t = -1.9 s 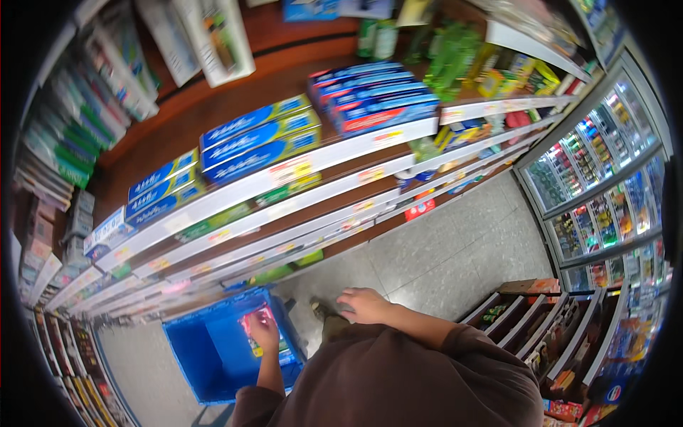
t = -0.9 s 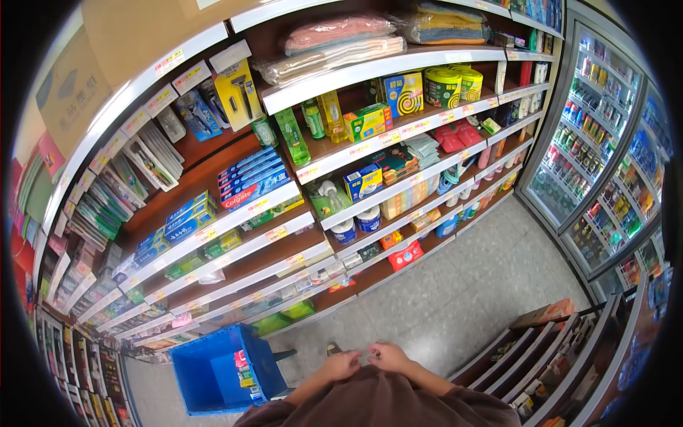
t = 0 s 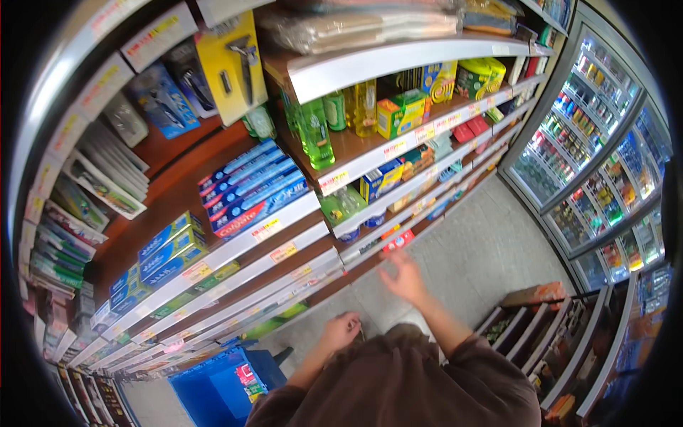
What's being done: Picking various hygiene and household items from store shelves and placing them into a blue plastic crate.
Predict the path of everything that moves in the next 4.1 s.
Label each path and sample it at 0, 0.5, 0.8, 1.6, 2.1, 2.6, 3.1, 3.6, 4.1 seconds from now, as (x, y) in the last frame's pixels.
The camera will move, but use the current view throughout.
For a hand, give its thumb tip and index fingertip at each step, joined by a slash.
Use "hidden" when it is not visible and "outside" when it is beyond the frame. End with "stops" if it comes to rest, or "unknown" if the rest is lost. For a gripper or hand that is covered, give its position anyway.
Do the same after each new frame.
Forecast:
yellow bottle: (364, 108) (364, 108) (364, 108) (361, 103) (368, 108) (370, 113) (360, 119) (352, 120) (348, 121)
left hand: (359, 327)/(359, 319) (350, 315)/(349, 307) (375, 286)/(374, 278) (325, 148)/(277, 134) (316, 148)/(288, 135) (343, 166)/(335, 153) (370, 147)/(352, 137) (364, 148)/(349, 143) (363, 146)/(349, 141)
right hand: (381, 270)/(385, 258) (398, 130)/(417, 101) (393, 125)/(408, 95) (345, 102)/(365, 89) (359, 105)/(369, 94) (382, 96)/(382, 86) (357, 108)/(350, 103) (347, 117)/(338, 106) (355, 112)/(342, 104)

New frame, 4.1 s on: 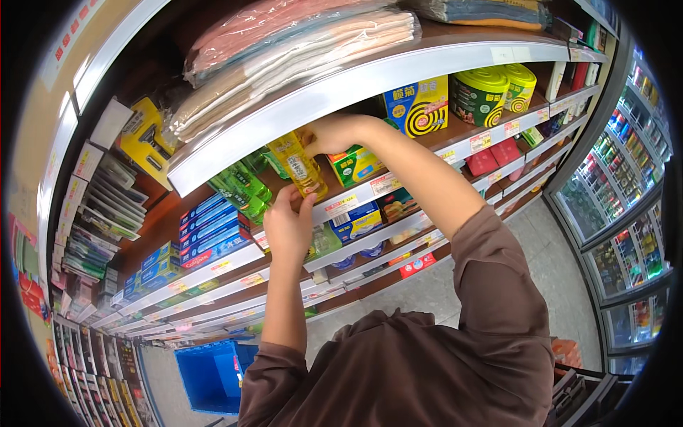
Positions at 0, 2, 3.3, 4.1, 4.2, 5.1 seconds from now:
blue and yellow box: (355, 222) (355, 222) (257, 357) (244, 382) (248, 384) (239, 388)
yellow bottle: (306, 139) (281, 153) hidden hidden hidden hidden
left hand: (313, 195)/(301, 188) (384, 324)/(384, 321) (273, 367)/(263, 355) (248, 386)/(245, 386) (251, 388)/(248, 388) (270, 356)/(269, 353)
right hand: (308, 155)/(302, 142) (425, 209)/(425, 200) (271, 359)/(254, 349) (269, 390)/(266, 381) (268, 391)/(265, 383) (296, 359)/(294, 352)

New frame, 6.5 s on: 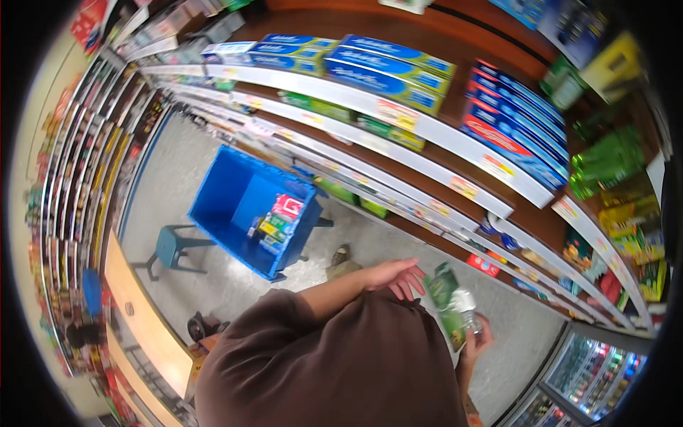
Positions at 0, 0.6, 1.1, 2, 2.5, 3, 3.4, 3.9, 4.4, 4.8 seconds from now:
green blister pack with white device: (452, 304) (263, 224) (260, 225) (275, 209) (274, 207) (265, 204) stops
left hand: (418, 269)/(421, 278) (258, 236)/(261, 231) (259, 233)/(263, 230) (283, 221)/(290, 219) (282, 223)/(289, 221) (264, 214)/(266, 215) (267, 216)/(268, 215) (274, 227)/(281, 229) (329, 224)/(329, 225) (420, 275)/(425, 268)
right hand: (473, 327)/(482, 314) (342, 259)/(344, 244) (335, 272)/(339, 261) (343, 283)/(350, 274) (347, 292)/(354, 283) (341, 289)/(349, 280) (336, 285)/(345, 276) (335, 278)/(343, 270) (364, 263)/(372, 256) (478, 281)/(482, 279)

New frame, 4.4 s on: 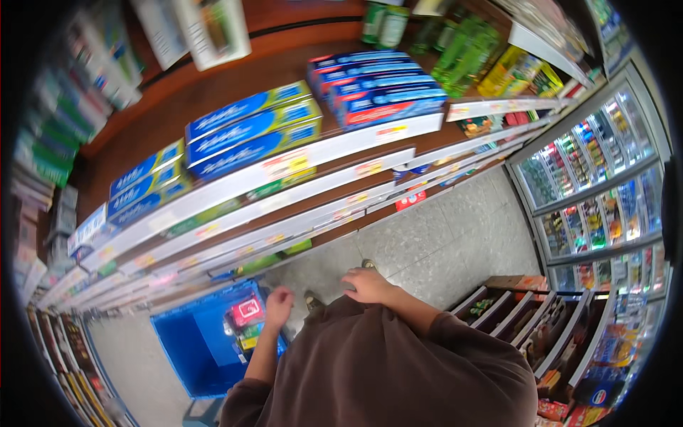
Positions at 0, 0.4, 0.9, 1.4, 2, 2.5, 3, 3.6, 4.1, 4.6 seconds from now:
green, yellow and red box: (525, 77) (525, 77) (525, 77) (523, 85) (360, 287) (228, 357) (245, 351) (243, 349) (240, 355) (240, 355)
left hand: (291, 293)/(292, 294) (395, 255)/(392, 248) (419, 249)/(415, 242) (415, 252)/(411, 245) (372, 285)/(355, 270) (243, 359)/(232, 361) (254, 357)/(246, 360) (255, 357)/(245, 359) (265, 330)/(262, 330) (360, 277)/(357, 269)
right hand: (349, 292)/(347, 281) (432, 215)/(433, 211) (513, 121)/(519, 101) (527, 100)/(523, 78) (378, 275)/(353, 262) (298, 331)/(275, 320) (319, 336)/(305, 325) (328, 336)/(314, 324) (329, 326)/(319, 312) (381, 285)/(377, 270)

